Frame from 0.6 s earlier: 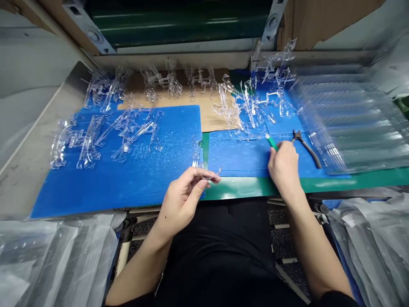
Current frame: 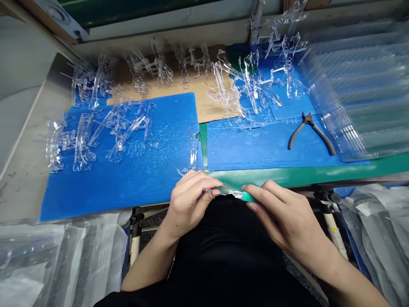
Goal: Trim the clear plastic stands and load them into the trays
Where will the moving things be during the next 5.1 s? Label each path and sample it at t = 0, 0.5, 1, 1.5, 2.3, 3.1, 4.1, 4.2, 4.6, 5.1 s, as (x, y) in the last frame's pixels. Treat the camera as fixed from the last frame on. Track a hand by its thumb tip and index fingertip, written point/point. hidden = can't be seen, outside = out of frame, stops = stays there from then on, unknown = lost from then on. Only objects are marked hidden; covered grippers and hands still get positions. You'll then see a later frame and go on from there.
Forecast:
green utility knife: (247, 197) (255, 188) (254, 196) (245, 204) (250, 209) (262, 198) (267, 201) (263, 205) (258, 213) (263, 212)
clear plastic stand: (210, 188) (215, 191) (226, 194) (227, 202) (230, 204) (230, 205) (218, 192) (217, 194) (223, 204) (232, 204)
left hand: (217, 189)/(223, 188) (225, 194)/(228, 193) (219, 194)/(230, 198) (223, 202)/(227, 209) (227, 203)/(228, 210) (227, 202)/(227, 214) (219, 198)/(229, 193) (221, 201)/(229, 196) (228, 209)/(226, 203) (236, 209)/(231, 204)
right hand: (251, 201)/(242, 191) (259, 191)/(252, 182) (251, 202)/(244, 194) (243, 210)/(235, 206) (248, 215)/(243, 215) (252, 208)/(253, 201) (264, 204)/(255, 195) (262, 208)/(252, 199) (260, 218)/(248, 203) (264, 218)/(254, 205)

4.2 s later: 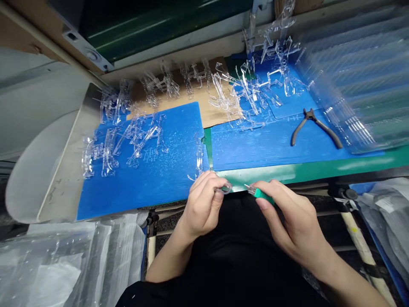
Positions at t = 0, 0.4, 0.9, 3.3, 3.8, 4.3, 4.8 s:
green utility knife: (262, 196) (257, 203) (262, 202) hidden hidden hidden (271, 186)
clear plastic stand: (219, 188) (225, 196) (233, 196) hidden hidden hidden hidden
clear plastic stand: (199, 156) (199, 156) (199, 156) hidden hidden hidden (216, 178)
left hand: (222, 193)/(231, 189) (229, 199)/(229, 196) (236, 199)/(233, 198) unknown
right hand: (261, 199)/(251, 191) (260, 209)/(248, 194) (264, 209)/(253, 197) unknown

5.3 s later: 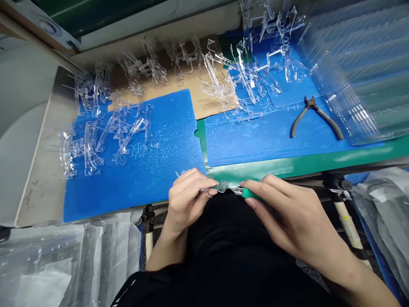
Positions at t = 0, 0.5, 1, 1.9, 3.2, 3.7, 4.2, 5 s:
green utility knife: (249, 194) (253, 190) (260, 178) (246, 211) (242, 210) (242, 210) (249, 190) (259, 208)
clear plastic stand: (210, 187) (213, 196) (218, 191) (227, 209) (221, 206) (221, 207) (224, 211) (226, 205)
left hand: (216, 190)/(218, 187) (222, 198)/(222, 194) (221, 198)/(224, 197) (218, 209)/(218, 214) (209, 203)/(218, 212) (208, 204)/(219, 213) (211, 206)/(221, 215) (220, 204)/(223, 214)
right hand: (250, 199)/(242, 191) (253, 192)/(245, 186) (255, 182)/(244, 178) (255, 213)/(234, 194) (249, 216)/(229, 192) (249, 219)/(230, 193) (250, 197)/(235, 178) (238, 202)/(238, 211)

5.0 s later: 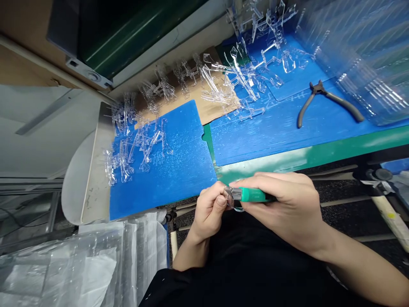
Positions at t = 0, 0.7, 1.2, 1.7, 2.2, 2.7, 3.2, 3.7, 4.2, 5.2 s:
green utility knife: (253, 195) (263, 175) (258, 188) (258, 185) (317, 172) (262, 171) (252, 193) (260, 197) (268, 173) (260, 174)
clear plastic stand: (229, 199) (230, 204) (232, 206) (235, 203) (242, 171) (209, 178) (217, 186) (224, 190) (229, 187) (233, 185)
right hand: (234, 192)/(232, 198) (242, 175)/(257, 195) (235, 191)/(241, 207) (234, 194)/(238, 197) (270, 174)/(271, 170) (257, 177)/(255, 164) (259, 201)/(244, 185) (266, 204)/(251, 187) (267, 175)/(257, 165) (234, 191)/(240, 189)

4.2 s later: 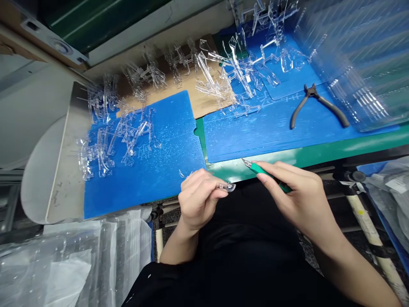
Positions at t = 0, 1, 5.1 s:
green utility knife: (262, 172) (255, 173) (227, 137)
left hand: (228, 194)/(227, 191) (227, 188)/(229, 166) (90, 42)/(89, 49)
right hand: (261, 174)/(252, 164) (228, 190)/(234, 188) (271, 112)/(287, 97)

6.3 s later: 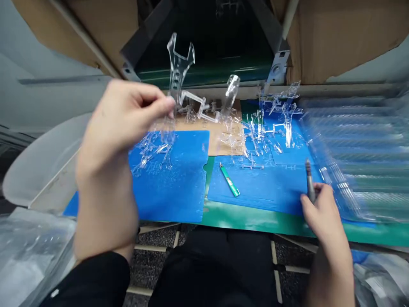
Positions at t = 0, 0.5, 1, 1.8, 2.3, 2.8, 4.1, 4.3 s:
grey-handled cutting pliers: (311, 188) (206, 224) (207, 223) (211, 219) (210, 211) (235, 249) (209, 226) (210, 227)
clear plastic stand: (175, 88) (190, 186) (196, 195) (200, 196) (197, 192) (190, 182) stops
clear plastic stand: (228, 104) (228, 188) (238, 191) (243, 196) (234, 197) (233, 182) (200, 200) (201, 201)
clear plastic runner: (201, 107) (210, 185) (218, 194) (222, 196) (218, 189) (216, 184) (222, 199) (223, 201)
left hand: (175, 103)/(170, 117) (188, 190)/(190, 203) (196, 199)/(196, 212) (201, 198)/(199, 214) (199, 190)/(194, 203) (226, 179)/(231, 178) (202, 199)/(198, 208) (203, 201)/(198, 210)
right hand: (300, 195)/(306, 189) (200, 236)/(202, 231) (200, 237)/(203, 237) (204, 234)/(206, 239) (203, 222)/(208, 230) (227, 263)/(229, 272) (202, 239)/(203, 242) (202, 242)/(204, 245)

